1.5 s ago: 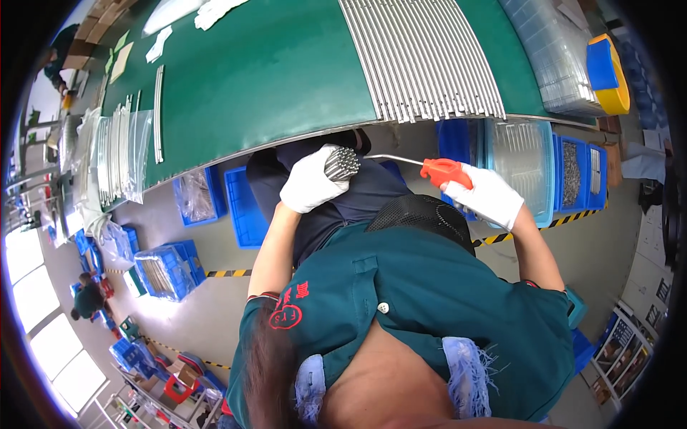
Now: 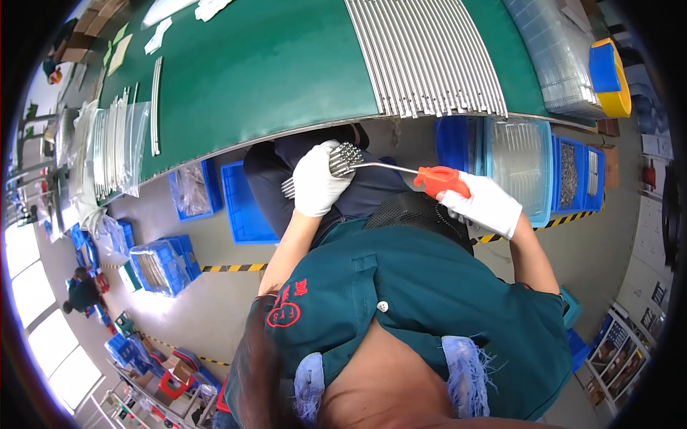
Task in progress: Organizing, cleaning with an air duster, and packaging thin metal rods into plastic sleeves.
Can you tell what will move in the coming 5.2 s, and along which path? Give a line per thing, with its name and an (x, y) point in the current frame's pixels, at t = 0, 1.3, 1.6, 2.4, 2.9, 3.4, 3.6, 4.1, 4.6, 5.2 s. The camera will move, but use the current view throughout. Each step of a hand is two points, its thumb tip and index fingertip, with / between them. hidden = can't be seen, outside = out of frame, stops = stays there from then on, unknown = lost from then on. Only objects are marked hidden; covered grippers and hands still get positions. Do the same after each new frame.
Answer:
red air duster gun: (439, 181) (433, 177) (435, 165) (432, 167) (431, 156) (430, 164) (430, 166) (431, 171) (432, 171) (457, 181)
right hand: (439, 194)/(435, 172) (432, 190)/(427, 172) (433, 182)/(432, 169) (430, 182)/(427, 168) (428, 176)/(426, 172) (429, 179)/(428, 170) (428, 179)/(427, 170) (430, 184)/(428, 170) (431, 187)/(426, 168) (454, 194)/(448, 181)

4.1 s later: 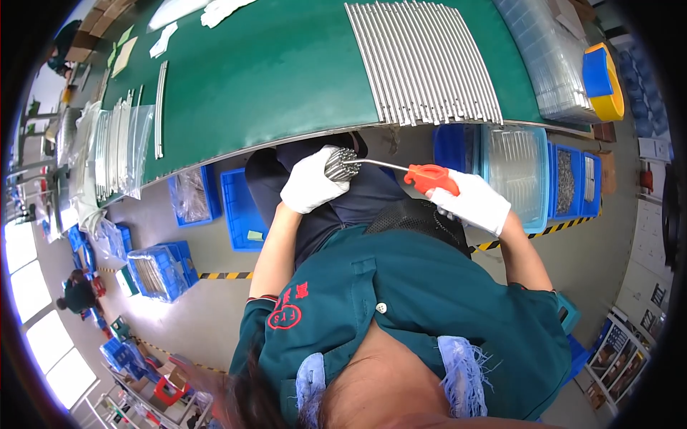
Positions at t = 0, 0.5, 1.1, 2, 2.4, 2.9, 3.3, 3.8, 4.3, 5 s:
bundle of thin metal rods: (340, 166) (340, 166) (342, 164) (342, 166) (334, 168) (297, 203) (300, 202) (302, 213) (312, 219) (307, 226)
red air duster gun: (429, 178) (431, 178) (455, 188) (492, 225) (494, 228) hidden hidden hidden hidden hidden
left hand: (349, 177)/(346, 158) (349, 177)/(346, 157) (349, 175)/(345, 153) (350, 175)/(347, 151) (344, 176)/(335, 153) (319, 208)/(298, 185) (325, 210)/(294, 185) (327, 218)/(295, 192) (333, 227)/(306, 197) (317, 249)/(315, 212)
right hand: (429, 190)/(426, 177) (429, 194)/(425, 176) (452, 201)/(446, 189) (486, 227)/(495, 221) (482, 239)/(489, 248) (314, 226)/(292, 177) (301, 222)/(282, 185) (310, 229)/(284, 198) (319, 236)/(287, 203) (325, 245)/(292, 212)

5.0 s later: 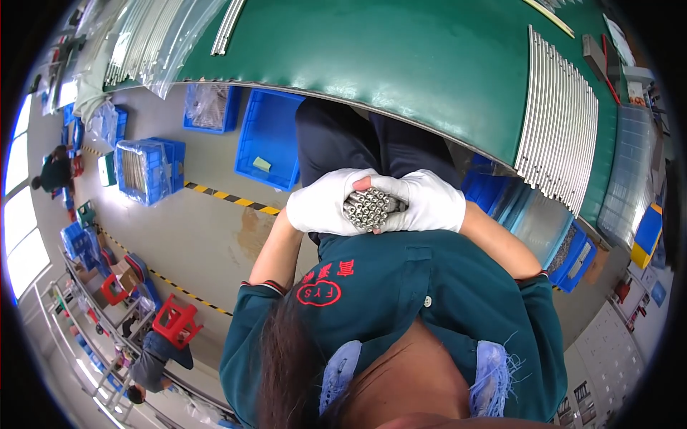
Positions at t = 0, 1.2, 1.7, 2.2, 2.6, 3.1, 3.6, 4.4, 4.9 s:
bundle of thin metal rods: (367, 208) (376, 199) (326, 158) (372, 166) (531, 56) (545, 45) (478, 4) (442, 12) (432, 2)
left hand: (368, 236)/(381, 196) (372, 226)/(391, 189) (350, 152)/(338, 136) (262, 68)/(292, 61) (486, 43)/(522, 80) (424, 45)/(439, 74) (445, 77)/(440, 32) outside outside
right hand: (378, 235)/(356, 185) (381, 226)/(367, 170) (373, 204)/(369, 155) (372, 214)/(375, 110) (496, 44)/(514, 30) (514, 14)/outside (462, 16)/outside outside (614, 265)/(605, 233)

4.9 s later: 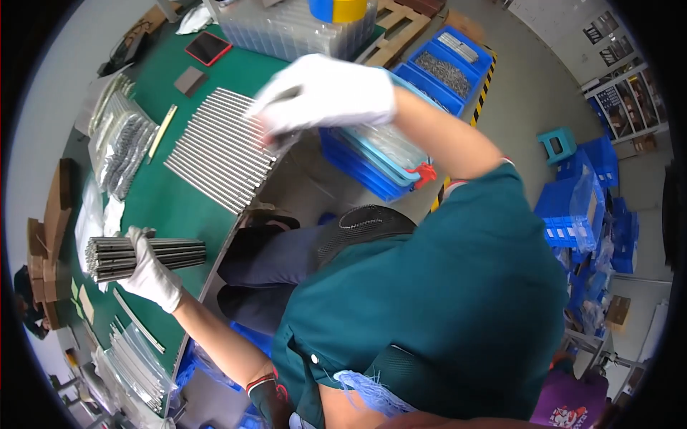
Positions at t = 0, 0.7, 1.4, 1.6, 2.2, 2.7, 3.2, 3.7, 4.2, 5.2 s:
bundle of thin metal rods: (147, 256) (156, 309) (270, 262) stops
red air duster gun: (424, 174) (422, 176) (347, 194) (324, 202) (322, 203) (318, 195) (330, 206) (325, 197) (333, 199) (325, 199)
left hand: (135, 232)/(119, 231) (121, 305)/(121, 305) (280, 268)/(265, 258) (282, 272)/(269, 259) (284, 276)/(273, 260) (284, 277)/(274, 259) (282, 275)/(270, 261) (281, 272)/(270, 258) (276, 263)/(264, 249) (275, 259)/(250, 248)
right hand: (257, 128)/(252, 133) (418, 180)/(425, 171) (355, 210)/(341, 186) (331, 220)/(319, 201) (320, 216)/(312, 206) (318, 212)/(306, 195) (330, 220)/(324, 208) (323, 213)/(311, 202) (334, 216)/(326, 204) (327, 214)/(319, 203)

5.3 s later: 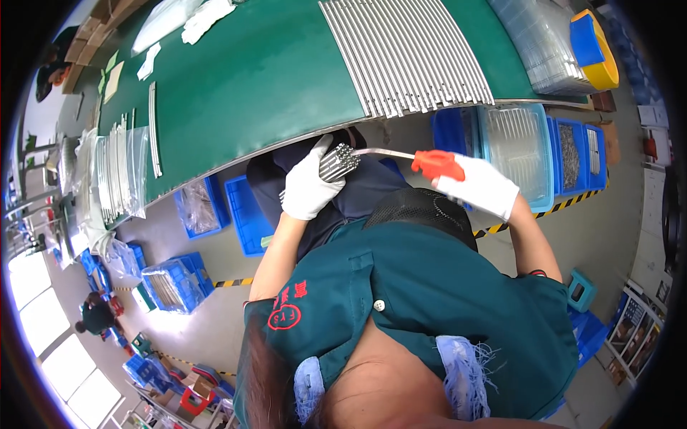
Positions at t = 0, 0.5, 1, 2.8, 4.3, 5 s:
bundle of thin metal rods: (334, 165) (333, 168) (335, 165) (341, 154) (336, 183) (339, 179)
red air duster gun: (436, 164) (427, 161) (437, 169) (501, 201) (503, 215) (498, 216)
left hand: (340, 168)/(326, 136) (346, 168)/(328, 138) (342, 172)/(333, 151) (345, 165)/(342, 145) (350, 186)/(351, 167) (352, 184)/(354, 165)
right hand: (432, 183)/(429, 163) (426, 182)/(423, 161) (435, 187)/(430, 170) (490, 201)/(501, 190) (490, 221)/(504, 221) (489, 219)/(493, 219)

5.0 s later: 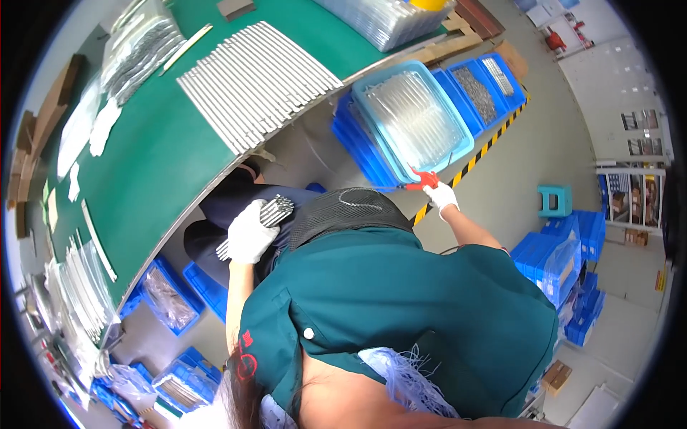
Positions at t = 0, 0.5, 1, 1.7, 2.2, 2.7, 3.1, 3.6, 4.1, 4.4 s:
bundle of thin metal rods: (260, 224) (252, 223) (219, 265) (233, 267) (237, 270) (240, 268) (244, 279) stops
red air duster gun: (426, 180) (409, 194) hidden hidden hidden hidden hidden hidden hidden hidden
left hand: (273, 223)/(266, 206) (267, 219)/(260, 205) (241, 267)/(216, 248) (257, 264)/(224, 258) (253, 262)/(227, 261) (259, 262)/(229, 260) (263, 280)/(242, 267) (263, 277)/(242, 267) (265, 281)/(242, 266) (263, 275)/(241, 265)
right hand: (421, 187)/(426, 186) (328, 187)/(332, 179) (229, 282)/(202, 257) (237, 288)/(214, 267) (245, 285)/(217, 272) (246, 288)/(217, 270) (254, 293)/(220, 279) (266, 289)/(232, 281) stops

